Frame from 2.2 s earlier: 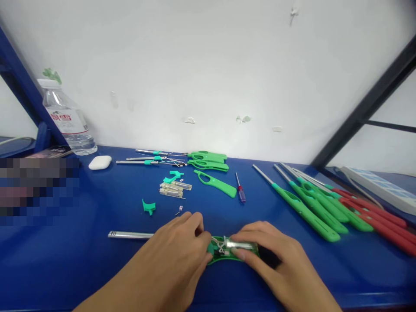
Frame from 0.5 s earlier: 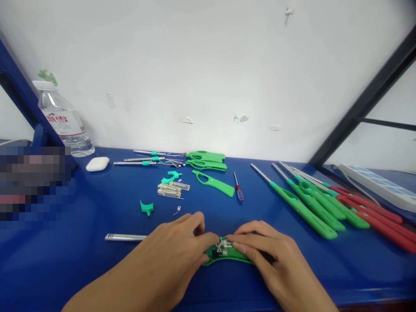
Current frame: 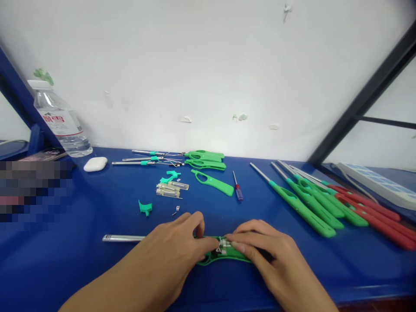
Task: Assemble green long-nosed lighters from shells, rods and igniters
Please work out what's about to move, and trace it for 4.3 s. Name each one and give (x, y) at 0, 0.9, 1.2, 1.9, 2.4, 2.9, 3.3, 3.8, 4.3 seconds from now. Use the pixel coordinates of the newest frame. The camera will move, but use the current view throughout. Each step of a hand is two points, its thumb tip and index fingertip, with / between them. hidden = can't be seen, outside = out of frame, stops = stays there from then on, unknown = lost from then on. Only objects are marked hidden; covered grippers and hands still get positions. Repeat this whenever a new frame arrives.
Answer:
green long-nosed lighter body: (216, 250) (214, 248) (212, 248) (214, 248) (210, 250) (209, 250) (208, 252) (202, 253) (203, 255)
clear lighter fuel tank: (228, 244) (237, 243) (237, 242) (235, 244) (235, 244) (235, 244) (235, 244) hidden hidden
green lighter cover shell: (214, 182) (214, 182) (214, 182) (214, 182) (208, 182) (209, 192) (214, 200) (209, 247) (212, 250)
left hand: (183, 251)/(209, 256) (174, 239)/(208, 242) (168, 229)/(181, 244) (163, 237)/(182, 234) (160, 240)/(175, 246) (159, 241)/(171, 249) (162, 235)/(169, 218) (172, 245)/(184, 236) (167, 239)/(173, 253)
right hand: (235, 239)/(218, 241) (233, 240)/(223, 239) (231, 244)/(225, 241) (237, 225)/(227, 221) (215, 192)/(211, 178) (225, 198)/(208, 190) (222, 210)/(212, 201) (228, 260)/(216, 240) (224, 255)/(213, 244)

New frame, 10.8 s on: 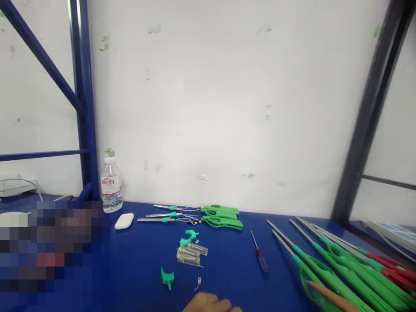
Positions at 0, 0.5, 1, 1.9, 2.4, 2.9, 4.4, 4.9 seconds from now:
green lighter base shell: (223, 224) (223, 224) (223, 224) (220, 221) (220, 221) (226, 228) outside outside

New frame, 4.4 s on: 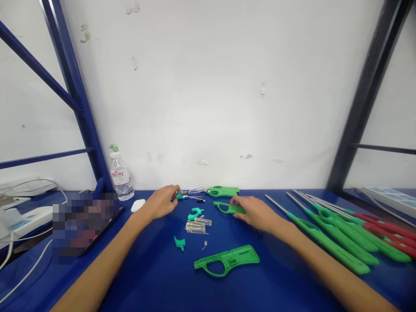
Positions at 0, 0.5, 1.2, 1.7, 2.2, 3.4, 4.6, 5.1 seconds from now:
green lighter base shell: (229, 260) (229, 260) (229, 260) (229, 260) (229, 260) (228, 259) (234, 286) (233, 287)
metal rod with teal collar and wired igniter: hidden hidden (182, 197) (193, 199) (195, 261) (206, 272) (195, 289) (194, 293)
right hand: (231, 213)/(229, 204) (212, 230)/(203, 222) (213, 225)/(209, 222) (221, 203)/(220, 191) (230, 264)/(220, 250) (238, 277)/(230, 272) (236, 284)/(227, 273) (235, 290)/(225, 279)

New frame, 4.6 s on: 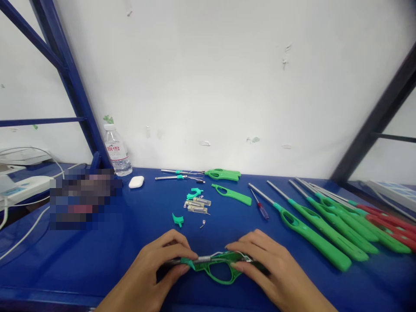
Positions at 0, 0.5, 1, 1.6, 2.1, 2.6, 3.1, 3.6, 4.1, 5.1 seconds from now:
metal rod with teal collar and wired igniter: (190, 262) (189, 265) (186, 264) (188, 264) (198, 261) (200, 259) (186, 259) (185, 260) (195, 258) (186, 259)
teal plastic trigger: (178, 220) (178, 220) (178, 220) (178, 220) (178, 220) (178, 220) (178, 220) (180, 222) (205, 246) (227, 264)
left hand: (186, 260)/(201, 265) (184, 262)/(202, 262) (186, 259)/(199, 265) (178, 260)/(203, 251) (173, 260)/(196, 265) (177, 258)/(202, 258) (185, 262)/(199, 245) (174, 220)/(183, 219) (195, 243)/(210, 248) (229, 283)/(232, 274)
right hand: (233, 262)/(224, 251) (231, 267)/(222, 256) (231, 268)/(222, 255) (232, 267)/(221, 257) (232, 269)/(227, 258) (239, 268)/(243, 273) (240, 266)/(245, 275) stops

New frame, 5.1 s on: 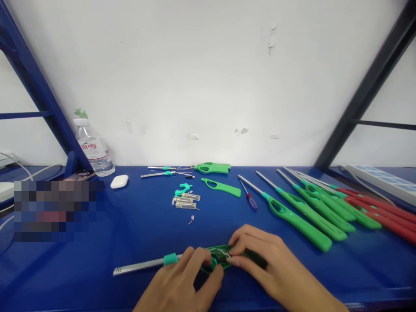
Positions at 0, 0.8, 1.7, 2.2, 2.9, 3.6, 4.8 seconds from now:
metal rod with teal collar and wired igniter: (171, 259) (173, 259) (182, 256) (185, 254) (186, 253) (187, 251) (155, 257)
left hand: (216, 280)/(220, 268) (189, 261)/(197, 263) (197, 255)/(204, 255) (188, 253)/(208, 250) (180, 254)/(207, 248) (184, 249)/(208, 247) (200, 254)/(211, 250)
right hand: (230, 257)/(234, 266) (229, 258)/(233, 267) (230, 257)/(233, 266) (229, 256)/(232, 265) (231, 253)/(233, 260) (232, 249)/(232, 256) (232, 247)/(232, 254)

